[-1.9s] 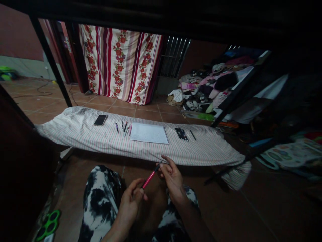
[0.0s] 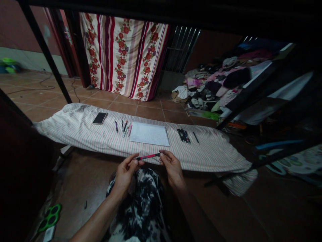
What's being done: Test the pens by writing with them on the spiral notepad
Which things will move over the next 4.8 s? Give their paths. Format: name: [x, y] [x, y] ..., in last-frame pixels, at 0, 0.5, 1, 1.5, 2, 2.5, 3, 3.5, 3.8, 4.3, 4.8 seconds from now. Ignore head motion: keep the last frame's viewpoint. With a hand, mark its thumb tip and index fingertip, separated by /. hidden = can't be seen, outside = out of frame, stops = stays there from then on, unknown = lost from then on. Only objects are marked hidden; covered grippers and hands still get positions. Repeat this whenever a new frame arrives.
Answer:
pink pen with black grip: [149, 157] [154, 153] [157, 150] [157, 151] [156, 153] [153, 158] [154, 165] [156, 163] [156, 159] [156, 158] [160, 151]
left hand: [140, 160]/[139, 155] [146, 154]/[144, 151] [150, 151]/[148, 152] [153, 154]/[151, 157] [152, 158]/[151, 163] [153, 166]/[152, 173] [152, 174]/[152, 180] [154, 170]/[154, 175] [154, 164]/[154, 168] [151, 160]/[154, 159] [151, 148]/[152, 142]
right hand: [160, 153]/[160, 152] [164, 151]/[164, 150] [167, 148]/[166, 147] [165, 148]/[164, 146] [162, 143]/[159, 145] [160, 145]/[156, 147] [162, 151]/[157, 150] [164, 150]/[160, 150] [165, 147]/[160, 147] [167, 154]/[165, 156] [168, 157]/[165, 158]

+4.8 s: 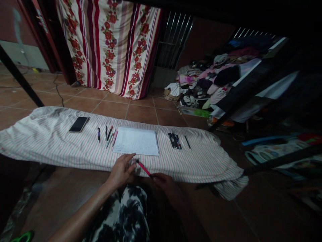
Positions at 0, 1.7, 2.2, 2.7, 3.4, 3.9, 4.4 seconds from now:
pink pen with black grip: [144, 169] [183, 142] [184, 139] [185, 136] [146, 128] [141, 128] [137, 128]
left hand: [134, 165]/[136, 156] [125, 155]/[127, 149] stops
right hand: [153, 178]/[150, 177] [184, 149]/[184, 148] unknown

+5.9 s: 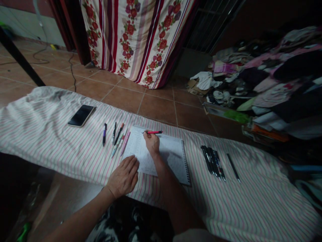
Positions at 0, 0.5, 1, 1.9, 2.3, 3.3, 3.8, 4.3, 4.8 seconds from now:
pink pen with black grip: [153, 132] [154, 132] [159, 129] [235, 165] [225, 163] hidden hidden hidden [212, 164]
left hand: [136, 175]/[140, 163] [137, 174]/[141, 163] [136, 174]/[141, 164] [137, 175]/[142, 168] [137, 175]/[142, 167] [137, 175]/[142, 167] [136, 175]/[142, 167] [213, 192]/[213, 180] [208, 190]/[207, 177]
right hand: [145, 133]/[144, 134] [145, 133]/[145, 134] [151, 130]/[147, 132] [231, 173]/[230, 169] [228, 174]/[224, 171] [206, 163]/[215, 156] [207, 164]/[212, 156] [210, 166]/[211, 158] [219, 163]/[213, 156]

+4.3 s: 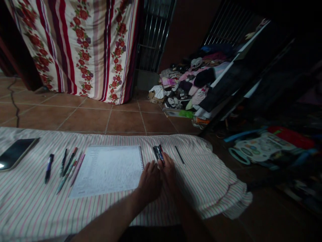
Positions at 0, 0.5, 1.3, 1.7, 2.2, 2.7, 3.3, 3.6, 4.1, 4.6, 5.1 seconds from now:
purple pen with black grip: [49, 168] [49, 168] [49, 168] [49, 168] [49, 168] [49, 168] [49, 168] [47, 167] [52, 165] [46, 163] [103, 177]
left hand: [160, 182]/[160, 171] [159, 181]/[158, 171] [157, 182]/[155, 170] [157, 181]/[156, 170] [158, 183]/[155, 171] [155, 186]/[156, 177] [46, 185]/[49, 178] [37, 180]/[34, 176] [41, 176]/[40, 177] [39, 175]/[40, 177] [81, 192]/[80, 200]
right hand: [159, 160]/[161, 153] [167, 155]/[164, 150] [164, 149]/[161, 143] [165, 149]/[166, 144] [167, 150]/[170, 145] [166, 146]/[168, 141] [118, 168]/[121, 160] [85, 174]/[91, 165] [93, 175]/[97, 170] [97, 175]/[100, 172] [99, 172]/[98, 171]

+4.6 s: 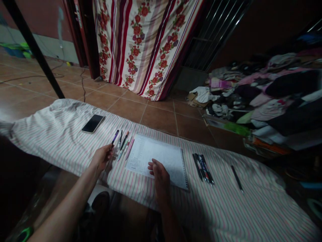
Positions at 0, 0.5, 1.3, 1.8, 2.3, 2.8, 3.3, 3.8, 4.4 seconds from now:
purple pen with black grip: [114, 138] [154, 166] [156, 163] [152, 161] [145, 158] [142, 156] [139, 161] [147, 164] [147, 165]
left hand: [114, 146]/[114, 147] [146, 172]/[144, 177] [149, 166]/[148, 168] [148, 161]/[146, 157] [142, 158]/[141, 156] [140, 157]/[141, 154] [142, 159]/[145, 160] [150, 169]/[148, 174] [148, 170]/[149, 174]
right hand: [155, 163]/[152, 160] [158, 162]/[152, 160] [161, 162]/[159, 159] [159, 165]/[158, 160] [160, 163]/[156, 158] [154, 162]/[152, 159] [153, 162]/[147, 162] [154, 162]/[150, 165] [154, 162]/[151, 165]

